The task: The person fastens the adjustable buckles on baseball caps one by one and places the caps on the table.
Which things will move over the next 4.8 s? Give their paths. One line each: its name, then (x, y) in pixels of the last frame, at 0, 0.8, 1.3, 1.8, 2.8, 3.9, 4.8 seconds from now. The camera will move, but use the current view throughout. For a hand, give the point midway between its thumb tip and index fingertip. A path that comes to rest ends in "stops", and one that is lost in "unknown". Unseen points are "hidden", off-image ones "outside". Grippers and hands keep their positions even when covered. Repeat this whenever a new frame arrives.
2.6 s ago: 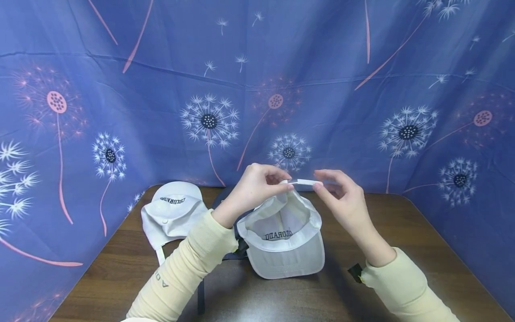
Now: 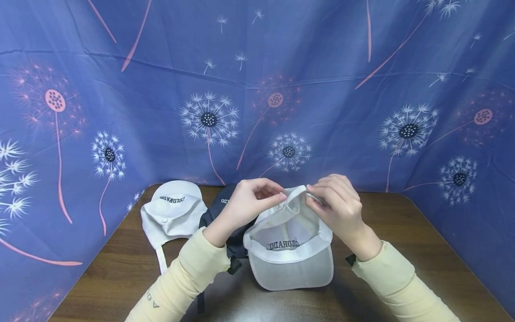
white baseball cap: (290, 239) (296, 235) (299, 233) (296, 222) (272, 189) (287, 194) (319, 201)
left hand: (289, 196) (271, 211) (273, 222) (270, 209) (254, 166) (273, 168) (304, 183)
right hand: (314, 189) (319, 187) (321, 187) (331, 191) (313, 222) (307, 185) (341, 199)

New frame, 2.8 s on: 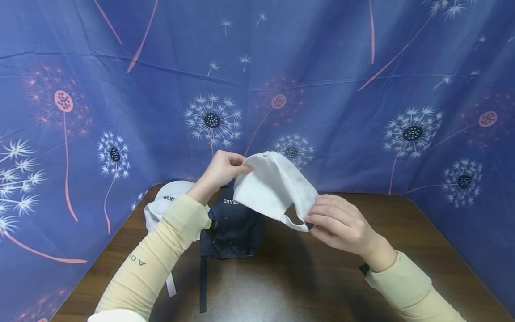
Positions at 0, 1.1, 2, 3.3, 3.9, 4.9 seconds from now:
white baseball cap: (274, 188) (290, 194) (321, 202) (339, 223) (343, 221) (343, 220)
left hand: (257, 167) (276, 169) (307, 184) (325, 206) (329, 212) (309, 201)
right hand: (315, 222) (309, 186) (343, 201) (360, 229) (363, 230) (342, 203)

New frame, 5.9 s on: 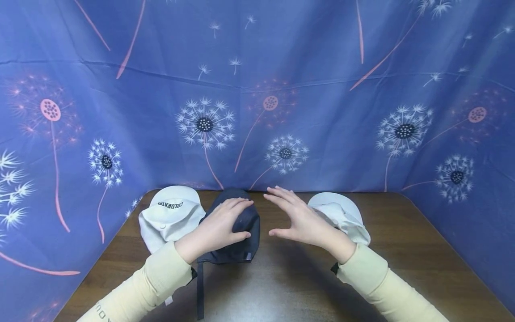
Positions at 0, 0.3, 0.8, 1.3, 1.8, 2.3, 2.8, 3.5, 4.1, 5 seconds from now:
dark navy baseball cap: (233, 227) (233, 227) (233, 227) (233, 227) (234, 223) (235, 223) (234, 224) (241, 220) (256, 223) (263, 215)
left hand: (256, 219) (239, 222) (225, 232) (230, 240) (225, 235) (228, 224) (233, 213) (246, 202) (258, 205) (257, 190)
right hand: (272, 215) (256, 222) (247, 234) (246, 240) (247, 241) (248, 232) (253, 220) (265, 209) (282, 206) (289, 200)

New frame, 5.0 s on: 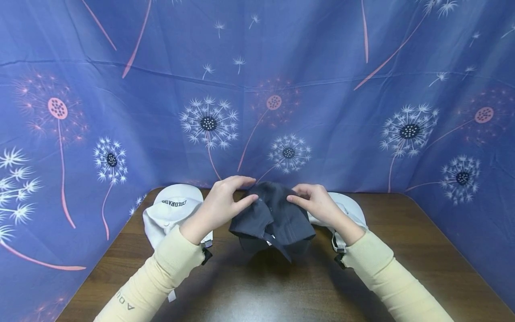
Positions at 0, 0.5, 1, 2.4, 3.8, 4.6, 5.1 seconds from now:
left hand: (261, 190) (262, 225) (255, 219) (261, 211) (250, 209) (245, 214) (278, 205)
right hand: (292, 199) (293, 197) (294, 195) (289, 239) (302, 219) (306, 202) (307, 198)

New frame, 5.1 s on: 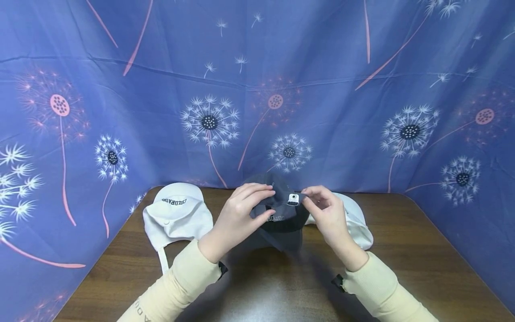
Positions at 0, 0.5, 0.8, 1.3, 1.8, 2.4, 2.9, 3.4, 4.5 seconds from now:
left hand: (279, 203) (286, 199) (286, 194) (290, 189) (290, 190) (289, 191) (289, 192) (288, 192) (271, 213)
right hand: (307, 197) (307, 198) (306, 198) (305, 201) (302, 197) (298, 202) (294, 202) (301, 199) (301, 198)

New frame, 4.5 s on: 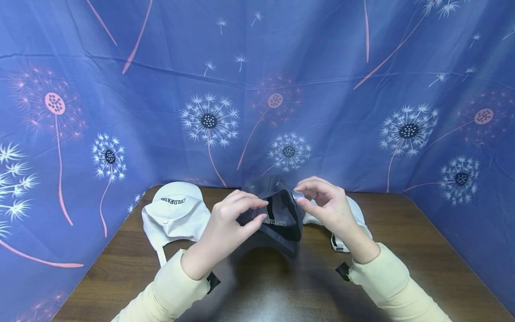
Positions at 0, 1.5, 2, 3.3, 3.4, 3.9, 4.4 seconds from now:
left hand: (272, 212) (286, 241) (284, 239) (273, 220) (273, 217) (269, 203) (267, 193)

